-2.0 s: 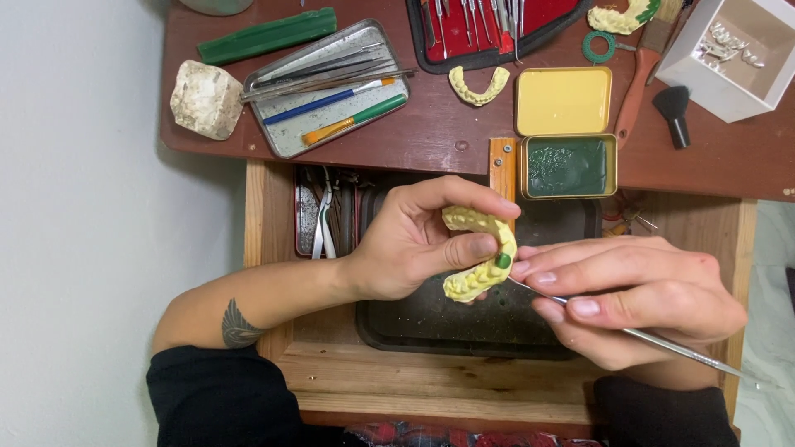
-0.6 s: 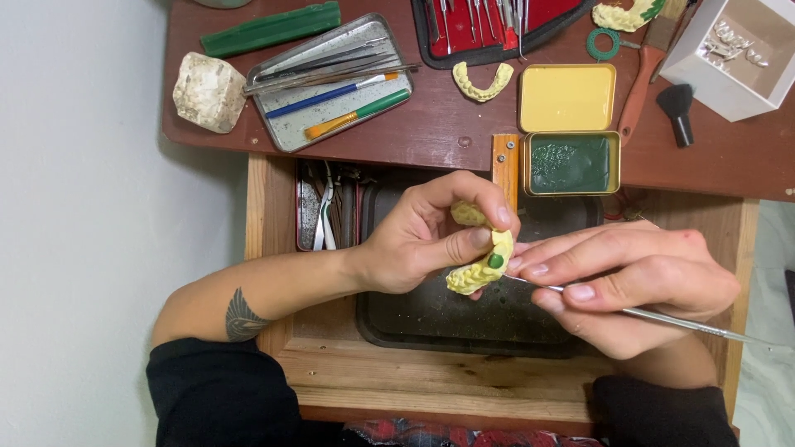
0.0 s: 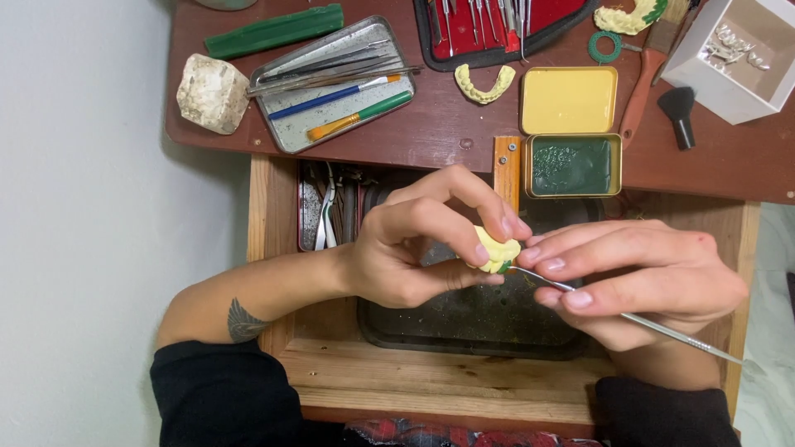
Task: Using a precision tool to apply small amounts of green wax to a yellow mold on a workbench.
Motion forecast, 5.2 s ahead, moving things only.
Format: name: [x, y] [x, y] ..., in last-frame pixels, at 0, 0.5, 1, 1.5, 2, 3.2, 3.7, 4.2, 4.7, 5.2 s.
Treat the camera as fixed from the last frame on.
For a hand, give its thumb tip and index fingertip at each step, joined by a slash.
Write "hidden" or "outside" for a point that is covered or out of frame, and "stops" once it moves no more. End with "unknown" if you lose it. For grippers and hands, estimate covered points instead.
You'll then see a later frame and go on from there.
double-ended metal wax carving tool: [634, 318] [635, 319] [642, 315] [651, 297] [646, 292] [648, 288] [647, 290] [648, 292] [654, 304] [646, 330]
left hand: [496, 279]/[483, 258] [497, 285]/[482, 262] [500, 288]/[488, 258] [500, 286]/[495, 259] [499, 286]/[493, 251] [493, 289]/[496, 255] [492, 290]/[494, 253] [492, 289]/[496, 259] [503, 288]/[496, 275] [491, 273]/[484, 294]
right hand: [539, 302]/[564, 301] [544, 306]/[577, 305] [540, 304]/[568, 305] [547, 305]/[570, 295] [544, 302]/[573, 294] [548, 295]/[575, 292] [551, 299]/[587, 300] [544, 298]/[572, 297] [560, 303]/[592, 299] [543, 305]/[582, 313]

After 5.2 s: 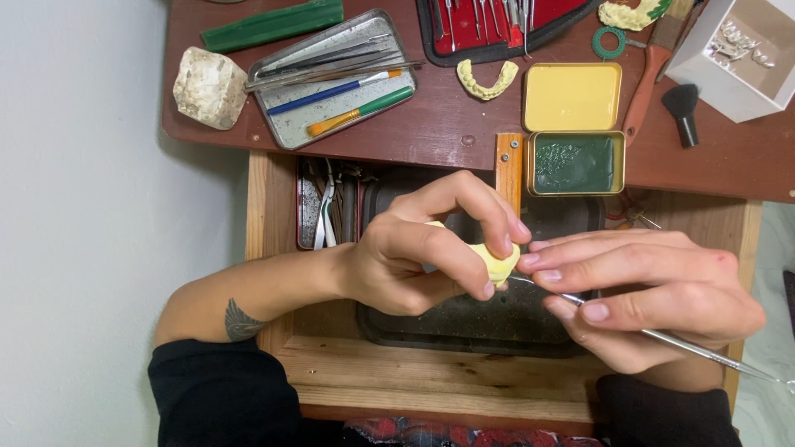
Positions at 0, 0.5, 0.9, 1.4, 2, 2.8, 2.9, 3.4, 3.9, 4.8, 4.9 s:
yellow dental mold with one green wax tooth: [494, 262] [499, 259] [499, 255] [497, 251] [496, 249] [492, 250] [491, 250] [490, 254] [489, 255] [476, 261] [476, 263]
double-ended metal wax carving tool: [651, 332] [648, 336] [650, 324] [645, 327] [643, 328] [634, 329] [637, 325] [637, 330] [637, 331] stops
left hand: [494, 273]/[488, 295] [498, 277]/[494, 281] [502, 275]/[492, 273] [503, 272]/[489, 269] [500, 270]/[489, 267] [495, 266]/[486, 277] [497, 267]/[486, 275] [497, 269]/[484, 281] [499, 267]/[483, 286] [483, 275]/[479, 302] [482, 277]/[481, 306]
right hand: [546, 306]/[586, 314] [539, 306]/[570, 315] [548, 295]/[577, 307] [541, 295]/[575, 307] [542, 294]/[567, 308] [533, 295]/[561, 309] [537, 289]/[569, 303] [532, 289]/[568, 307] [530, 288]/[567, 308] [537, 284]/[575, 306] [540, 286]/[579, 305]

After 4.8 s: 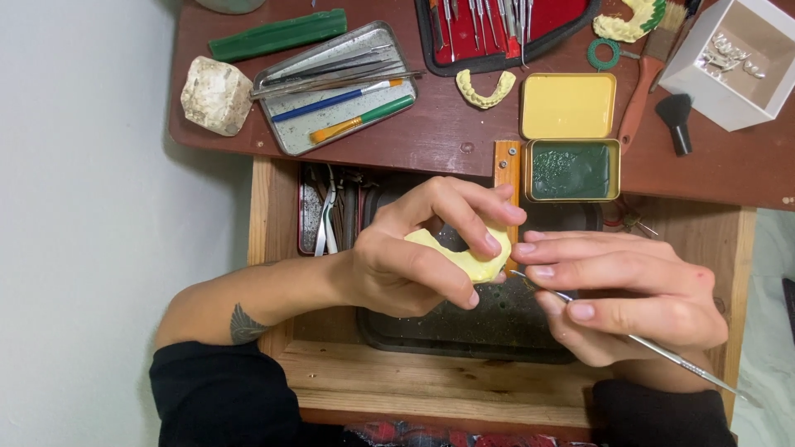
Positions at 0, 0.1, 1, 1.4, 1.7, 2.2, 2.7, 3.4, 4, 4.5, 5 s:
yellow dental mold with one green wax tooth: [473, 263] [474, 265] [473, 263] [473, 266] [473, 264] [473, 263] [482, 262] [481, 225] [490, 236] stops
double-ended metal wax carving tool: [634, 338] [631, 337] [623, 340] [622, 345] [622, 343] [624, 343] [642, 314] [647, 327] [650, 331] [638, 334] [637, 338]
left hand: [480, 277]/[477, 303] [480, 278]/[479, 307] [475, 280]/[477, 302] [479, 278]/[477, 302] [479, 277]/[479, 300] [481, 275]/[478, 301] [498, 291]/[490, 285] [499, 265]/[494, 147] [501, 272]/[501, 206] stops
right hand: [533, 286]/[570, 307] [536, 289]/[573, 306] [525, 290]/[550, 303] [519, 295]/[550, 308] [519, 286]/[549, 304] [523, 289]/[549, 300] [555, 287]/[593, 292] [563, 288]/[601, 295] [547, 288]/[585, 304] [537, 290]/[565, 301] [533, 296]/[559, 306]

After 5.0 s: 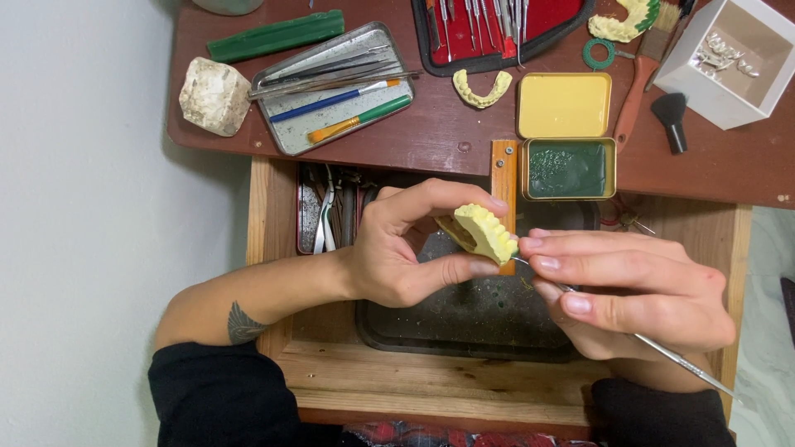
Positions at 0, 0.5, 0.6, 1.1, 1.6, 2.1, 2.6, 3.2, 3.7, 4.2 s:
left hand: [494, 269]/[496, 207] [492, 269]/[496, 204] [494, 272]/[496, 207] [492, 266]/[505, 184] [491, 262]/[507, 184] [491, 266]/[511, 188] [491, 269]/[514, 196] [489, 266]/[515, 193] stops
right hand: [530, 293]/[556, 302] [549, 317]/[558, 301] [539, 293]/[566, 296] [535, 287]/[559, 297] [535, 300]/[556, 299] [569, 313]/[557, 285] [540, 315]/[561, 308] [569, 318]/[549, 274] [556, 308]/[565, 301] [554, 311]/[546, 272]

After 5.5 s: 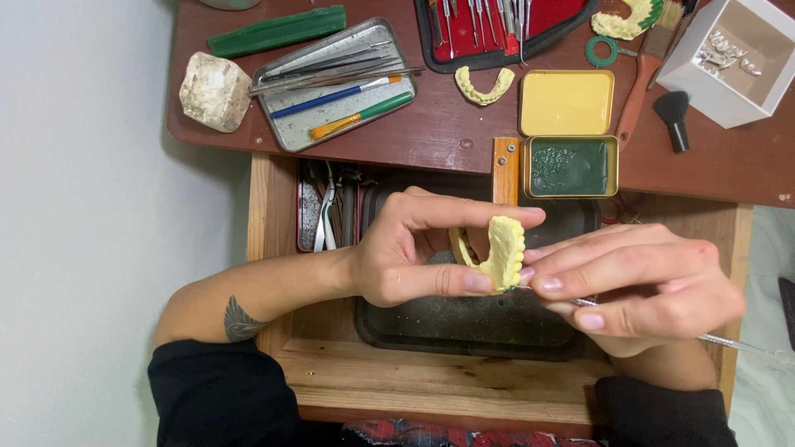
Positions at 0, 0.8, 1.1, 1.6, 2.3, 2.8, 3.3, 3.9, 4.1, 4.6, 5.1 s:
yellow dental mold with one green wax tooth: [501, 255] [502, 257] [501, 253] [498, 252] [489, 263] [495, 252] [497, 250] [494, 223] [494, 224] [497, 232] [496, 230]
double-ended metal wax carving tool: [648, 322] [650, 322] [646, 329] [653, 313] [662, 327] [657, 349] [656, 356] [665, 318] [654, 330] [663, 321] [659, 309]
left hand: [493, 286]/[530, 217] [493, 288]/[529, 219] [494, 284]/[526, 215] [491, 285]/[526, 217] [496, 283]/[493, 248] [501, 285]/[500, 211] [503, 275]/[508, 207] [486, 245]/[476, 184] [488, 246]/[467, 189] [490, 254]/[474, 197] [491, 252]/[475, 193]
right hand: [575, 323]/[584, 314] [565, 329]/[583, 321] [565, 321]/[578, 318] [574, 324]/[590, 314] [556, 308]/[605, 312] [567, 333]/[588, 304] [558, 331]/[569, 306] [558, 282]/[610, 298] [544, 296]/[584, 300] [541, 284]/[584, 291] [536, 276]/[581, 294]

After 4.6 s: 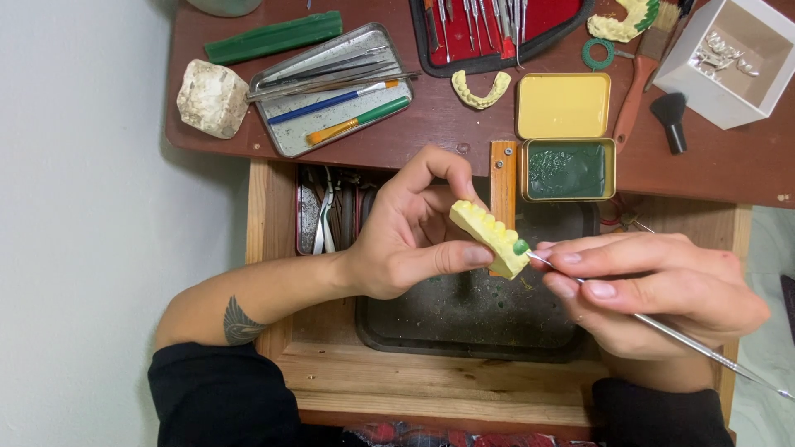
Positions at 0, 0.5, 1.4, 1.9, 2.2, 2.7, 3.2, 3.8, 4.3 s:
yellow dental mold with one green wax tooth: [492, 237] [491, 235] [487, 228] [474, 236] [469, 243] [463, 247] [462, 246] [469, 240] [467, 247]
double-ended metal wax carving tool: [658, 325] [655, 313] [623, 291] [598, 312] [596, 299] [578, 306] [569, 308] [592, 312] [583, 315]
left hand: [485, 259]/[469, 202] [486, 257]/[469, 198] [486, 238]/[497, 201] [495, 264]/[483, 220] [493, 272]/[477, 232] [482, 268]/[464, 235] [480, 266]/[463, 233] [496, 267]/[476, 223] [490, 273]/[471, 230]
right hand: [536, 288]/[580, 295] [532, 280]/[576, 298] [517, 274]/[563, 266] [507, 281]/[536, 291] [512, 283]/[548, 287] [499, 278]/[535, 289] [498, 273]/[527, 289] [513, 286]/[556, 293] [512, 284]/[549, 296]

